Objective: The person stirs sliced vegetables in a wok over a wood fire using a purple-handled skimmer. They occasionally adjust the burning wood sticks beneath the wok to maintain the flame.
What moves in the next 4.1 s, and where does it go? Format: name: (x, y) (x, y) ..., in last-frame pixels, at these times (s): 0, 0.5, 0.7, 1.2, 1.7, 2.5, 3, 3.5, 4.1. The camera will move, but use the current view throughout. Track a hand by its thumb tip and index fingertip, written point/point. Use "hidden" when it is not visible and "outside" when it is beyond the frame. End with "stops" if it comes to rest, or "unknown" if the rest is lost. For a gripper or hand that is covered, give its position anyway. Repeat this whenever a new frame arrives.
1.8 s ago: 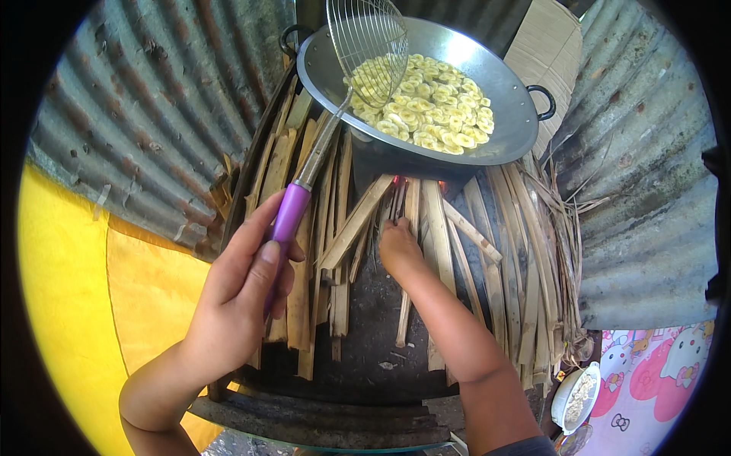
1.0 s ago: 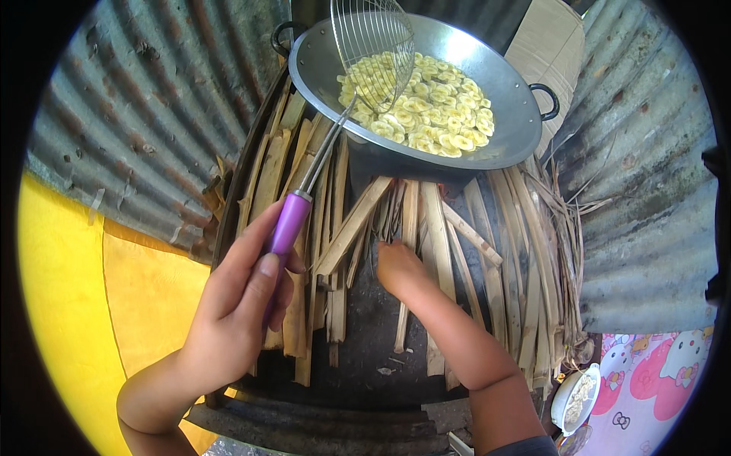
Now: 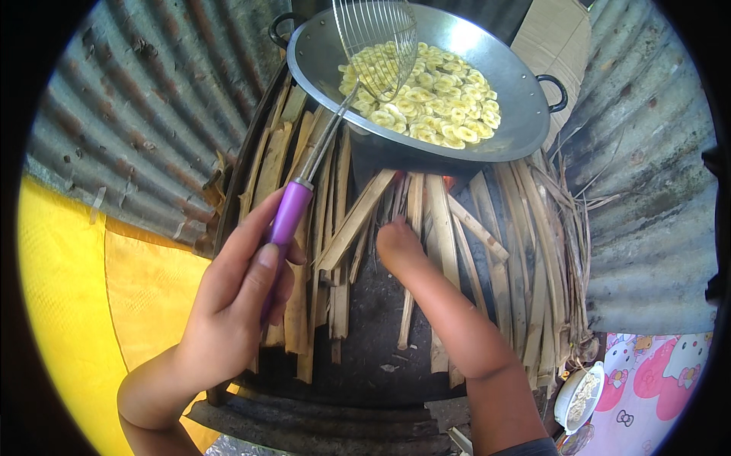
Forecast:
purple-handled wire skimmer: (337, 120) (325, 121) (322, 120) (343, 123) (332, 130) (338, 119) (328, 119) (345, 134) (351, 140)
long narrow wood stick: (411, 260) (411, 260) (411, 260) (410, 261) (389, 256) stops
left hand: (272, 250)/(279, 197) (263, 249)/(271, 197) (260, 249)/(267, 197) (276, 253)/(284, 199) (269, 260)/(277, 206) (272, 248)/(281, 194) (262, 250)/(270, 198) (277, 267)/(283, 210) (282, 274)/(288, 214)
right hand: (388, 239)/(391, 237) (407, 259)/(401, 250) (435, 269)/(431, 261) (402, 271)/(417, 271) (411, 263)/(428, 254) (439, 274)/(458, 242) (426, 308)/(439, 292) (408, 277)/(416, 278) (400, 276)/(410, 275)

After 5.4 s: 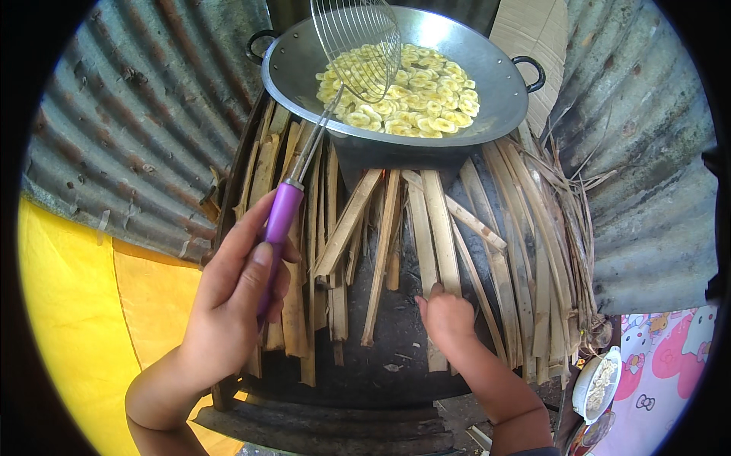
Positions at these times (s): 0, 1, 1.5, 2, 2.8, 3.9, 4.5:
purple-handled wire skimmer: (322, 122) (318, 127) (327, 126) (317, 126) (335, 117) (338, 113) (512, 39)
left hand: (268, 248)/(272, 199) (262, 258)/(267, 205) (272, 254)/(275, 203) (258, 257)/(263, 207) (276, 241)/(278, 194) (284, 242)/(287, 193) (530, 293)/(504, 205)
right hand: (421, 301)/(440, 290) (424, 291)/(431, 284) (432, 284)/(437, 275) (435, 291)/(445, 277) (378, 297)/(401, 304) (417, 293)/(424, 288) (466, 331)/(550, 200)

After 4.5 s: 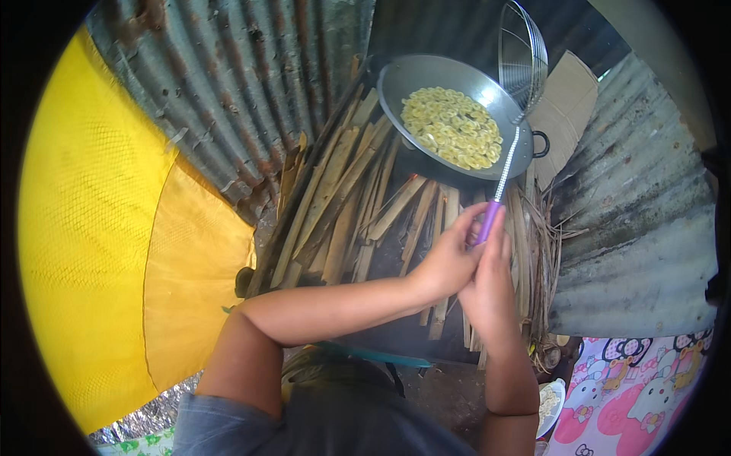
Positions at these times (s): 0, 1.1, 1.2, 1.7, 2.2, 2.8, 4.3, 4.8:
purple-handled wire skimmer: (514, 139) (485, 168) (485, 156) (484, 144) (480, 121) (488, 135) (500, 151) (486, 129)
left hand: (493, 248)/(491, 208) (369, 124)/(382, 110) (382, 142)/(396, 127) (365, 140)/(377, 126) (360, 146)/(370, 131) (383, 174)/(394, 156) (423, 202)/(431, 185) (413, 192)/(420, 180)
right hand: (460, 259)/(508, 206) (523, 234)/(524, 208) (522, 224)/(525, 201) (513, 177)/(521, 169) (506, 174)/(512, 160) (504, 173)/(509, 156) (522, 186)/(530, 177) (507, 178)/(509, 160)

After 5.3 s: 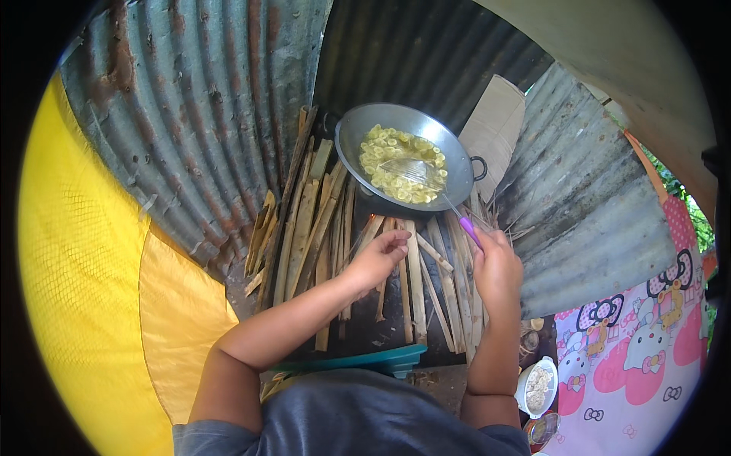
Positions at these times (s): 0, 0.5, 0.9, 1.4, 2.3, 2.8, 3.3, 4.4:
purple-handled wire skimmer: (443, 196) (446, 192) (442, 173) (425, 173) (445, 198) (442, 181) (425, 173) (447, 190)
left hand: (409, 249)/(412, 238) (407, 248)/(410, 236) (400, 244)/(404, 232) (391, 242)/(394, 230) (410, 259)/(413, 246) (403, 254)/(406, 242) (400, 250)/(403, 236) (419, 269)/(425, 254)
right hand: (474, 244)/(472, 225) (475, 232)/(476, 216) (467, 202)/(470, 193) (458, 215)/(458, 200) (480, 243)/(478, 227) (469, 208)/(473, 198) (459, 216)/(461, 200) (482, 237)/(480, 220)

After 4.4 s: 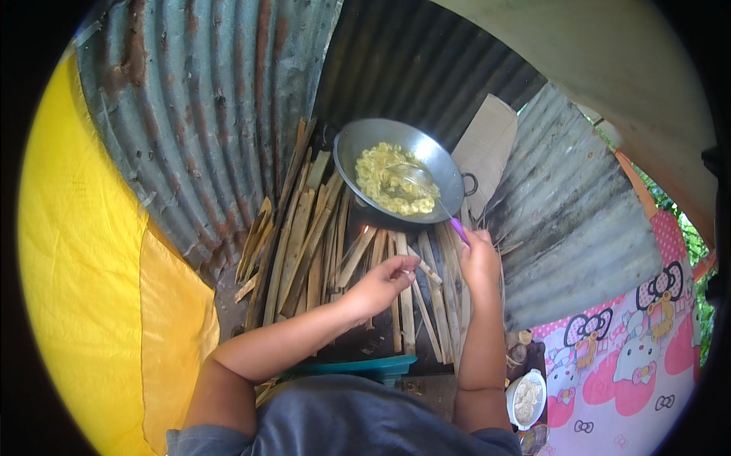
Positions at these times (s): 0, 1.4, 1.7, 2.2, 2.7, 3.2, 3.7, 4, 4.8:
purple-handled wire skimmer: (439, 203) (431, 213) (445, 198) (442, 174) (415, 196) (426, 198) (463, 191) (437, 199) (435, 211)
left hand: (411, 276)/(416, 262) (409, 268)/(412, 256) (410, 268)/(414, 256) (407, 266)/(412, 255) (402, 270)/(407, 260) (410, 282)/(415, 270) (407, 285)/(414, 274) (398, 280)/(404, 269) (387, 269)/(393, 258)
right hand: (471, 248)/(469, 231) (459, 259)/(459, 238) (470, 230)/(472, 218) (456, 209)/(461, 200) (446, 240)/(447, 226) (454, 243)/(455, 229) (474, 231)/(479, 222) (459, 222)/(463, 214) (462, 257)/(461, 239)

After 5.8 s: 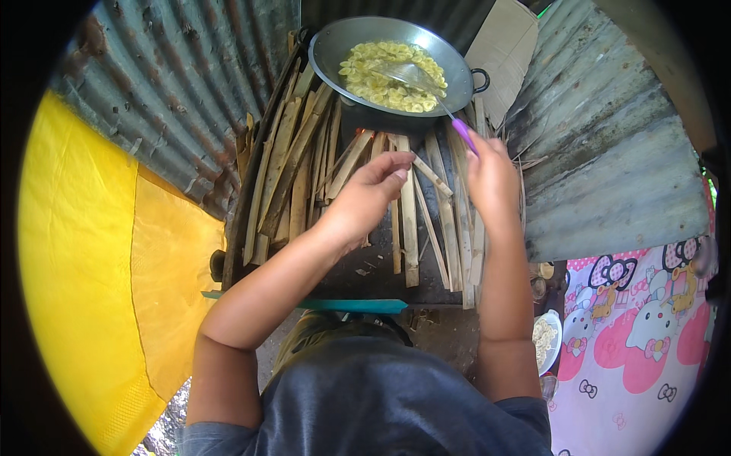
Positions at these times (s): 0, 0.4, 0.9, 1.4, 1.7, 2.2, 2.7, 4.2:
purple-handled wire skimmer: (442, 105) (433, 95) (425, 69) (411, 84) (420, 86) (426, 96) (427, 82) (430, 89)
yellow banana slices: (393, 76) (391, 72) (385, 73) (372, 63) (378, 62) (376, 59) (380, 71) (368, 69)
left hand: (407, 173)/(415, 161) (434, 167)/(442, 158) (398, 137)/(409, 133) (384, 138)/(396, 133) (344, 107)/(358, 97) (312, 83)/(327, 74) (354, 98)/(364, 89) (469, 121)/(491, 130)
right hand: (482, 158)/(481, 136) (469, 147)/(468, 128) (451, 112)/(457, 100) (444, 145)/(445, 122) (453, 146)/(455, 125) (462, 153)/(463, 132) (447, 117)/(453, 105) (475, 136)/(474, 119)

